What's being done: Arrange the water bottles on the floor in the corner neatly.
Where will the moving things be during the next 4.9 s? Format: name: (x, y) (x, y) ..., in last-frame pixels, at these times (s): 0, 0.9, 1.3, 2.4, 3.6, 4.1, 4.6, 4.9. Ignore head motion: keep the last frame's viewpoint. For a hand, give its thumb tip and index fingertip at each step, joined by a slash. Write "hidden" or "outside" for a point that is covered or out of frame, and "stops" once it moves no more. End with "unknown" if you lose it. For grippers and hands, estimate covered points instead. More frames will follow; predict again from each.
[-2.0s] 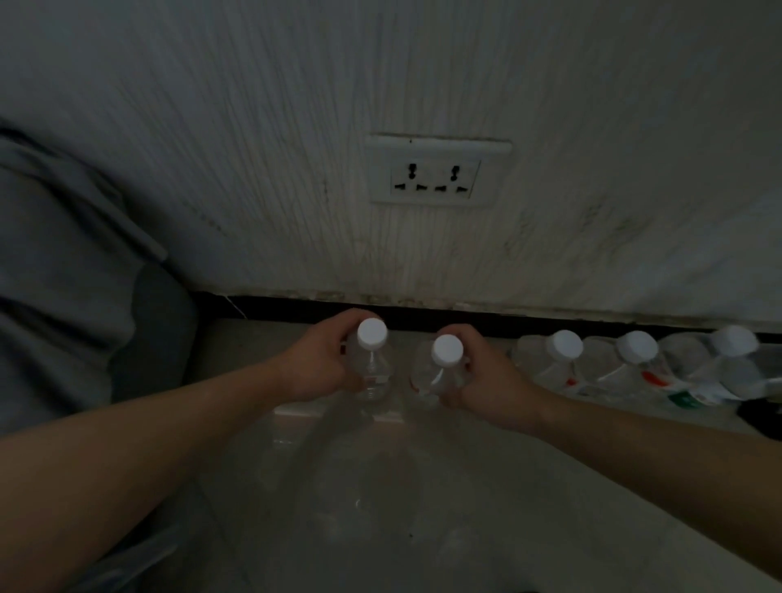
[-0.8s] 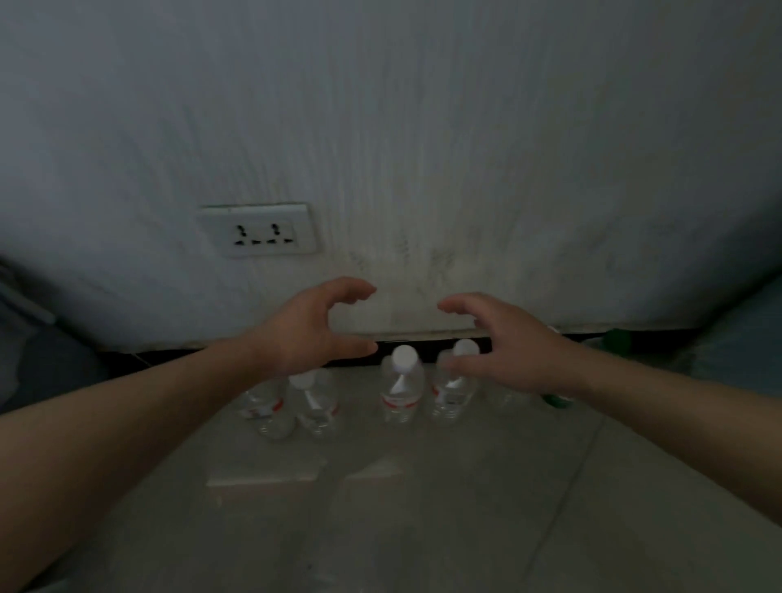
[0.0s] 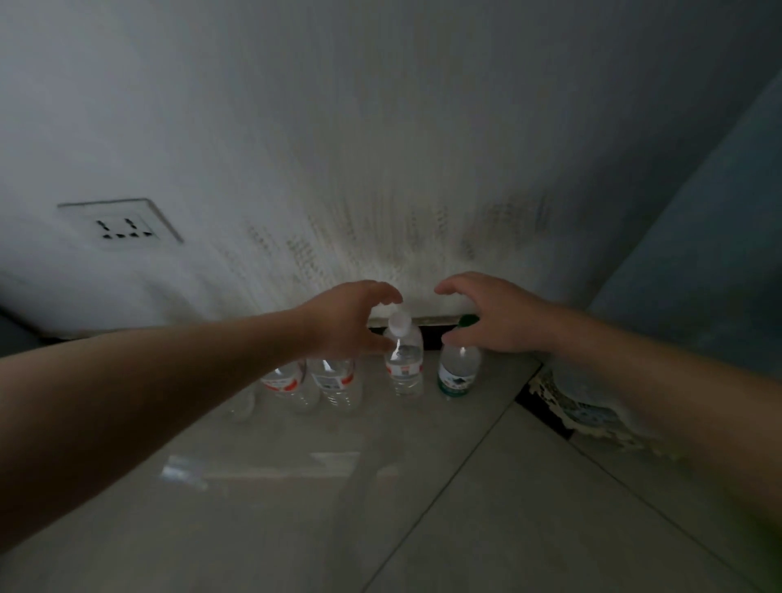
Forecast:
clear bottle with white cap and red label: (404, 356) (404, 357) (404, 355) (428, 346) (427, 352) (424, 353) (422, 351) (436, 346)
clear bottle with green cap and green label: (459, 363) (460, 359) (462, 352) (477, 345) stops
left hand: (394, 342)/(401, 292) (418, 330)/(404, 311) (411, 332)/(412, 314) (461, 315)/(438, 294) (430, 330)/(448, 314) (457, 328)/(432, 303) (448, 323)/(438, 309) (443, 320)/(450, 308)
right hand: (441, 335)/(435, 283) (465, 339)/(451, 317) (470, 327)/(455, 316) (484, 321)/(473, 297) stops

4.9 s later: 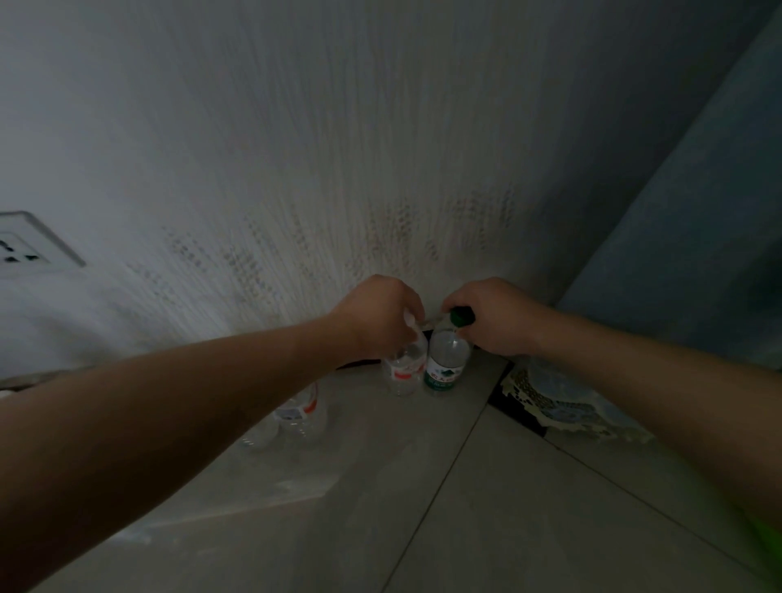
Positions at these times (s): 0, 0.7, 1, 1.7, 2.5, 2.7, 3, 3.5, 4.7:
clear bottle with white cap and red label: (259, 433) (259, 433) (259, 433) (259, 433) (259, 433) (259, 433) (259, 433) (259, 433) (202, 414)
clear bottle with white cap and red label: (302, 411) (302, 411) (302, 411) (302, 411) (302, 411) (302, 411) (302, 411) (302, 411) (282, 398)
left hand: (413, 331)/(419, 316) (415, 321)/(428, 310) (415, 319)/(427, 307) (419, 329)/(427, 298) (418, 327)/(429, 299) (420, 329)/(428, 296) (425, 324)/(424, 289) (371, 325)/(365, 272) (220, 386)/(221, 352)
right hand: (459, 328)/(442, 303) (456, 317)/(439, 292) (456, 313)/(440, 288) (453, 316)/(442, 282) (456, 315)/(442, 287) (455, 316)/(441, 283) (453, 317)/(438, 279) (419, 310)/(404, 263) (269, 368)/(248, 360)

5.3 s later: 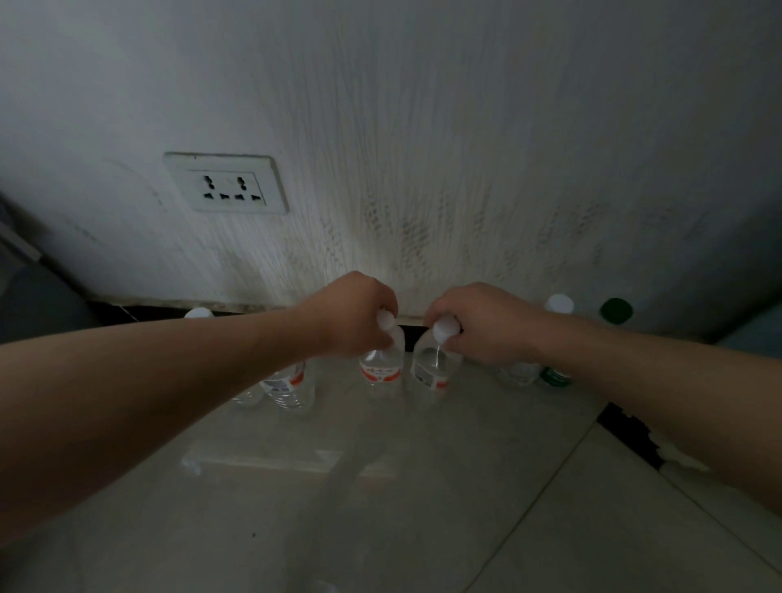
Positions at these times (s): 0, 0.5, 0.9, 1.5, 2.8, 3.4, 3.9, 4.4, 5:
clear bottle with white cap and red label: (382, 358) (423, 355) (435, 358) (438, 357) (459, 336) (460, 337) (459, 337) (444, 344) (444, 344)
clear bottle with white cap and red label: (435, 361) (472, 354) (478, 358) (482, 359) (500, 338) (501, 339) (501, 339) (485, 344) (485, 344)
left hand: (393, 337)/(394, 315) (436, 332)/(433, 311) (447, 336)/(446, 319) (447, 337)/(451, 317) (472, 315)/(474, 293) (473, 318)/(477, 294) (472, 320)/(477, 290) (471, 317)/(469, 273) (387, 312)/(388, 266)
right hand: (442, 335)/(426, 321) (470, 328)/(466, 309) (474, 333)/(475, 317) (483, 337)/(476, 315) (501, 313)/(500, 296) (506, 316)/(499, 295) (504, 319)/(497, 287) (496, 314)/(489, 274) (419, 321)/(407, 271)

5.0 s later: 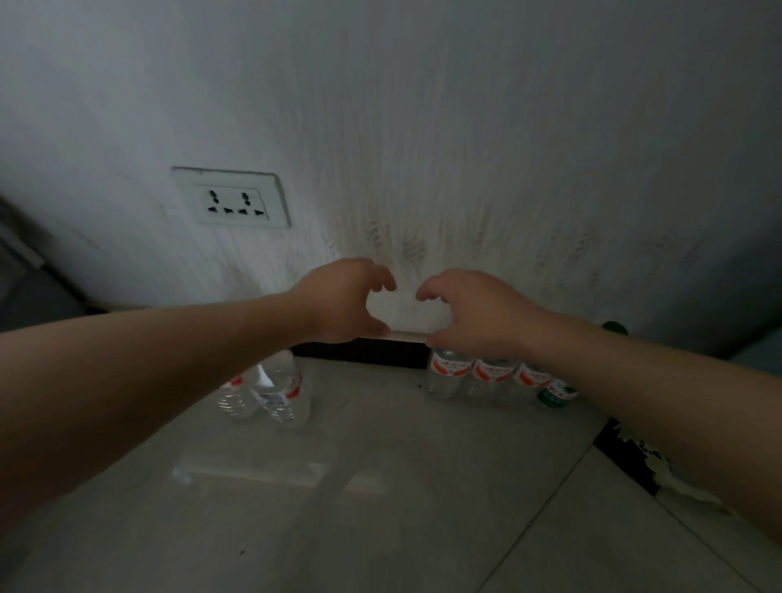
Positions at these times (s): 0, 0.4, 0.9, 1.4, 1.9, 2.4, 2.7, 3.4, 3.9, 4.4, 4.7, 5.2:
clear bottle with white cap and red label: (237, 396) (237, 396) (222, 371) (228, 370) (256, 363) (308, 366) (331, 370) (342, 374) (340, 378) (342, 375) (347, 375) (348, 370)
clear bottle with white cap and red label: (280, 389) (280, 389) (288, 379) (292, 381) (319, 368) (366, 366) (387, 369) (397, 373) stops
left hand: (389, 329)/(391, 283) (283, 345)/(287, 302) (200, 352)/(205, 319) (221, 343)/(215, 322) (239, 340)/(246, 317) (291, 343)/(310, 326) (308, 339)/(336, 334) (319, 351)/(356, 349) (364, 355)/(334, 337) (350, 350)/(341, 333) (347, 353)/(353, 331) (347, 354)/(353, 324)
right hand: (420, 339)/(410, 289) (339, 351)/(328, 305) (258, 376)/(248, 343) (269, 357)/(238, 346) (290, 342)/(279, 330) (341, 345)/(346, 332) (361, 347)/(373, 334) (375, 352)/(391, 340) stops

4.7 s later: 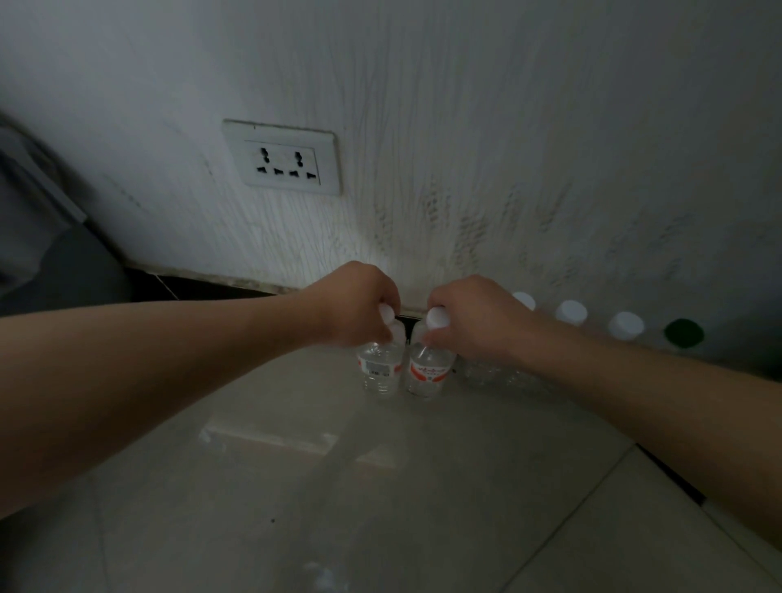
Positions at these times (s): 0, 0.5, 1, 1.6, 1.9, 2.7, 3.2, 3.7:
clear bottle with white cap and red label: (382, 355) (384, 349) (383, 353) (380, 342) (391, 334) (412, 330) stops
clear bottle with white cap and red label: (431, 356) (431, 355) (432, 355) (434, 345) (437, 338) (455, 334) stops
left hand: (390, 332)/(396, 310) (389, 333)/(396, 302) (409, 317)/(376, 305) (393, 316)/(394, 290) (402, 313)/(405, 286) (426, 306)/(429, 280) (424, 305)/(429, 282) (423, 307)/(430, 275)
right hand: (420, 334)/(438, 324) (420, 334)/(435, 322) (421, 332)/(437, 322) (423, 323)/(442, 309) (427, 314)/(445, 297) (443, 310)/(459, 294) stops

